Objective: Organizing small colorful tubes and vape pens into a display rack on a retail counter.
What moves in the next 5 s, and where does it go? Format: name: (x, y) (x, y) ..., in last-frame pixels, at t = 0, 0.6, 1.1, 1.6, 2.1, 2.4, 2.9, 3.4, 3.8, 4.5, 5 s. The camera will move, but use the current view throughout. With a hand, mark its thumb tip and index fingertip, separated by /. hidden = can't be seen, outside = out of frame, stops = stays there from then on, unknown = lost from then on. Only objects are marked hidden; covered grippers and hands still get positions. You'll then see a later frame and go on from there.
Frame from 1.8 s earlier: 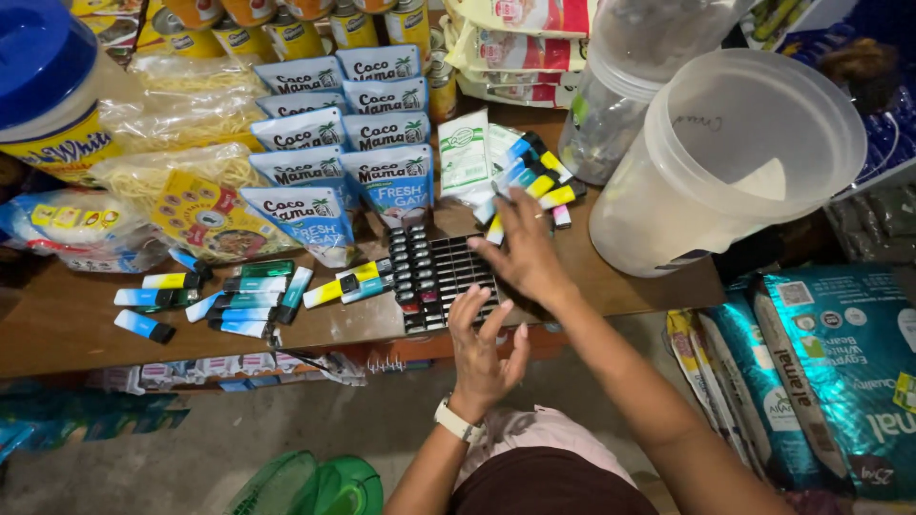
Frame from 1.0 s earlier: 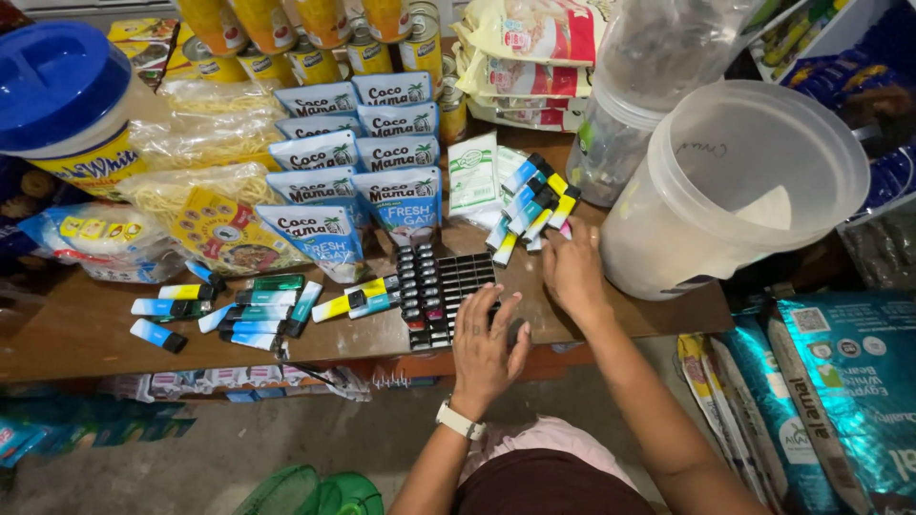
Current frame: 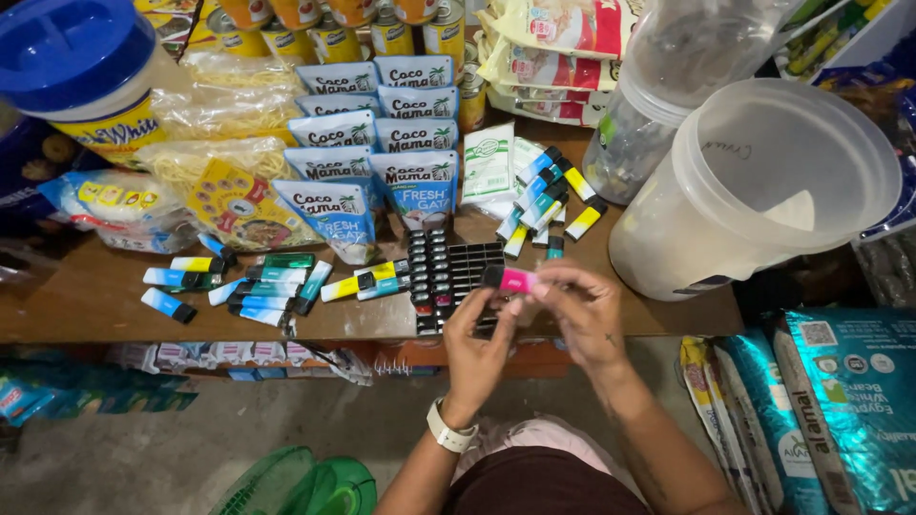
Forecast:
pink and white lighter: (512, 280) (490, 327) (446, 305) stops
teal and white lighter: (555, 248) (555, 248) (555, 248) (555, 248) (555, 248) (561, 254) (570, 264) (556, 279) (519, 295) (488, 248) (459, 242)
left hand: (517, 305)/(511, 286) (483, 347)/(475, 322) (431, 329)/(408, 305) (426, 324)/(411, 304) (425, 323)/(407, 303) (447, 330)/(435, 314) (513, 344)/(517, 326) (528, 318)/(526, 302) (520, 308)/(515, 295) (454, 279)/(444, 254) (469, 267)/(443, 222)
right hand: (543, 289)/(541, 276) (483, 346)/(484, 310) (464, 307)/(460, 294) (452, 305)/(448, 296) (477, 284)/(477, 272) (508, 263)/(514, 251) (556, 280)/(568, 252) (575, 291)/(575, 270) (536, 313)/(534, 277) (495, 250)/(499, 223) (470, 248)/(462, 224)

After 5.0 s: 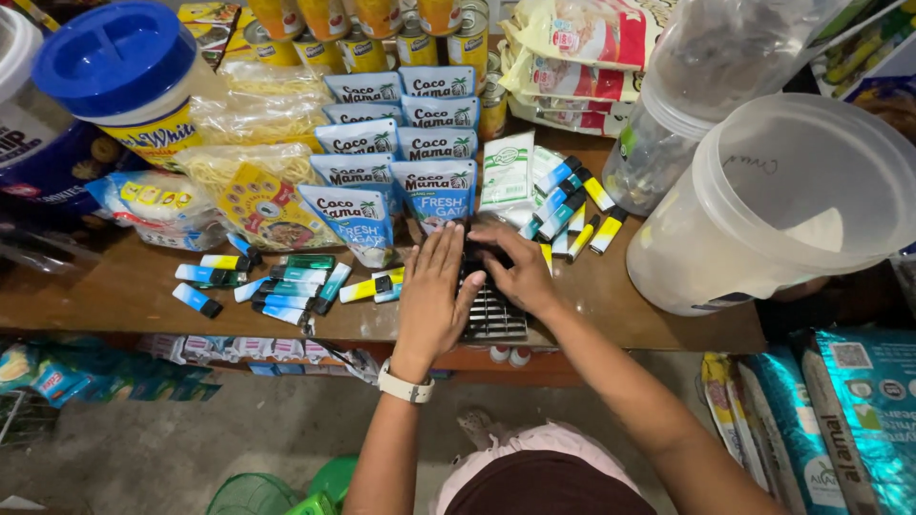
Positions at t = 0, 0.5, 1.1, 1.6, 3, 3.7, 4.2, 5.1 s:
teal and white lighter: (558, 219) (558, 219) (552, 228) (533, 245) (479, 253) stops
left hand: (483, 275)/(459, 229) (489, 279)/(460, 230) (562, 318)/(557, 280) (534, 285)/(543, 276) (467, 304)/(467, 294) (473, 303)/(471, 285) (544, 291)/(541, 257) (539, 290)/(522, 246)
right hand: (484, 255)/(477, 231) (495, 244)/(496, 222) (534, 249)/(560, 205) (528, 282)/(535, 212) (484, 261)/(488, 239) (482, 267)/(481, 239) (520, 242)/(548, 196) (510, 238)/(560, 202)

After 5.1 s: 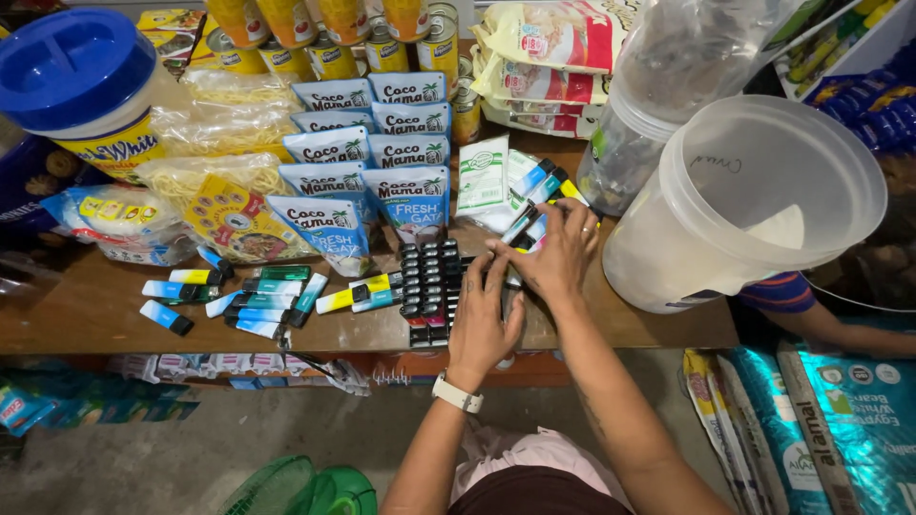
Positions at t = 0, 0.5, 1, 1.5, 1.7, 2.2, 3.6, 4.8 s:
teal and white lighter: (518, 226) (498, 262) (495, 258) (465, 273) (453, 273) stops
teal and white lighter: (542, 190) (542, 190) (542, 190) (542, 190) (542, 190) (542, 190) (494, 251) (455, 282)
left hand: (521, 297)/(502, 253) (497, 306)/(488, 259) (504, 332)/(482, 298) (511, 334)/(488, 301) (511, 334)/(480, 300) (511, 334)/(483, 299) (517, 302)/(503, 264) (517, 335)/(484, 305)
right hand: (492, 245)/(540, 208) (488, 289)/(509, 227) (513, 250)/(514, 225) (477, 277)/(480, 261) (468, 280)/(466, 268) (492, 253)/(490, 232) (504, 284)/(489, 216) (465, 288)/(457, 268)

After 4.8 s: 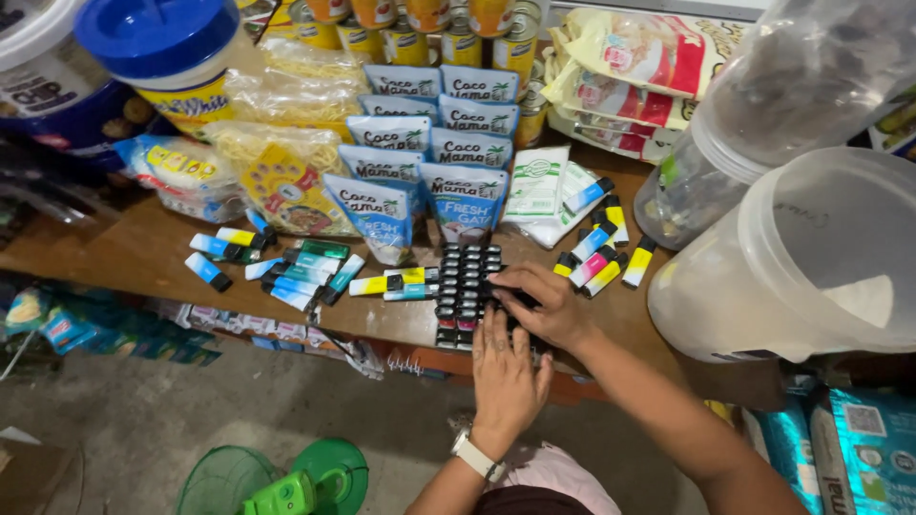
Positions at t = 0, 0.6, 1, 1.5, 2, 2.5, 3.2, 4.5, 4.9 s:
teal and white lighter: hidden hidden (580, 252) (580, 252) (566, 252) (551, 252) (525, 270) (482, 303) (478, 302)
pink and white lighter: (600, 256) (600, 256) (588, 290) hidden hidden hidden (603, 300) stops
left hand: (545, 352)/(516, 316) (547, 350)/(520, 321) (545, 351)/(520, 323) (542, 348)/(520, 321) (544, 349)/(520, 323) (567, 344)/(541, 296) (554, 358)/(533, 315) (494, 382)/(482, 353) (327, 327)/(313, 313)
right hand: (499, 297)/(495, 275) (513, 274)/(519, 266) (567, 290)/(584, 256) (564, 279)/(589, 257) (568, 260)/(575, 228) (553, 245)/(566, 222) (543, 268)/(556, 246) (475, 305)/(473, 294) (381, 340)/(378, 323)

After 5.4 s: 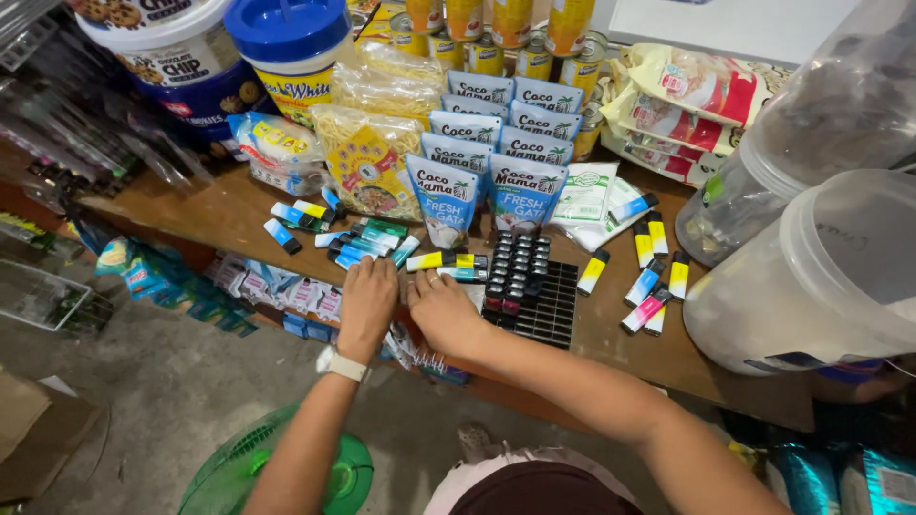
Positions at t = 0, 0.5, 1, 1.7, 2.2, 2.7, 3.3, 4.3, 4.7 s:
teal and white lighter: (402, 252) (400, 251) (459, 266) (556, 279) (551, 284) hidden hidden hidden hidden
teal and white lighter: (462, 273) (462, 273) (462, 273) (462, 273) (462, 273) (462, 273) hidden (467, 265) (545, 290)
left hand: (388, 279)/(384, 272) (392, 261)/(385, 250) (449, 265)/(450, 246) (544, 306)/(551, 253) (540, 312)/(551, 260) (444, 281)/(442, 265) (436, 282)/(449, 242) (463, 266)/(464, 259) (536, 284)/(543, 275)
right hand: (430, 316)/(418, 282) (421, 317)/(413, 289) (468, 282)/(460, 242) (564, 286)/(571, 272) (557, 292)/(563, 272) (490, 264)/(482, 252) (456, 280)/(460, 279) (467, 255)/(462, 234) (562, 279)/(546, 247)

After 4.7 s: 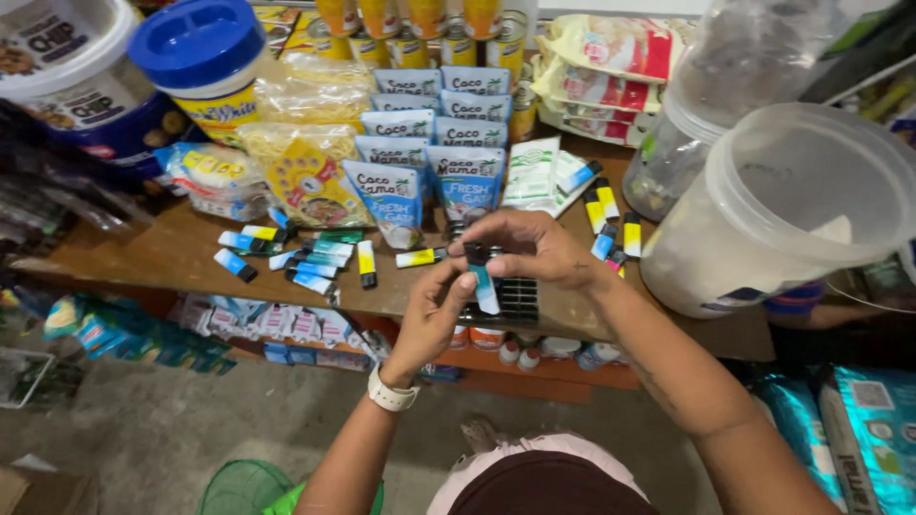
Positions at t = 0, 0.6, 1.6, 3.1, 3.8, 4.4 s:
teal and white lighter: (329, 248) (329, 248) (329, 248) hidden (318, 267) (462, 274)
left hand: (469, 277)/(477, 266) (473, 288)/(474, 270) (489, 299)/(480, 269) (345, 306)/(289, 285) (319, 284)/(305, 272) (443, 292)/(435, 272)
right hand: (490, 268)/(469, 240) (508, 278)/(510, 265) (502, 283)/(499, 269) (334, 295)/(318, 275) (336, 286)/(322, 249) (466, 299)/(462, 253)

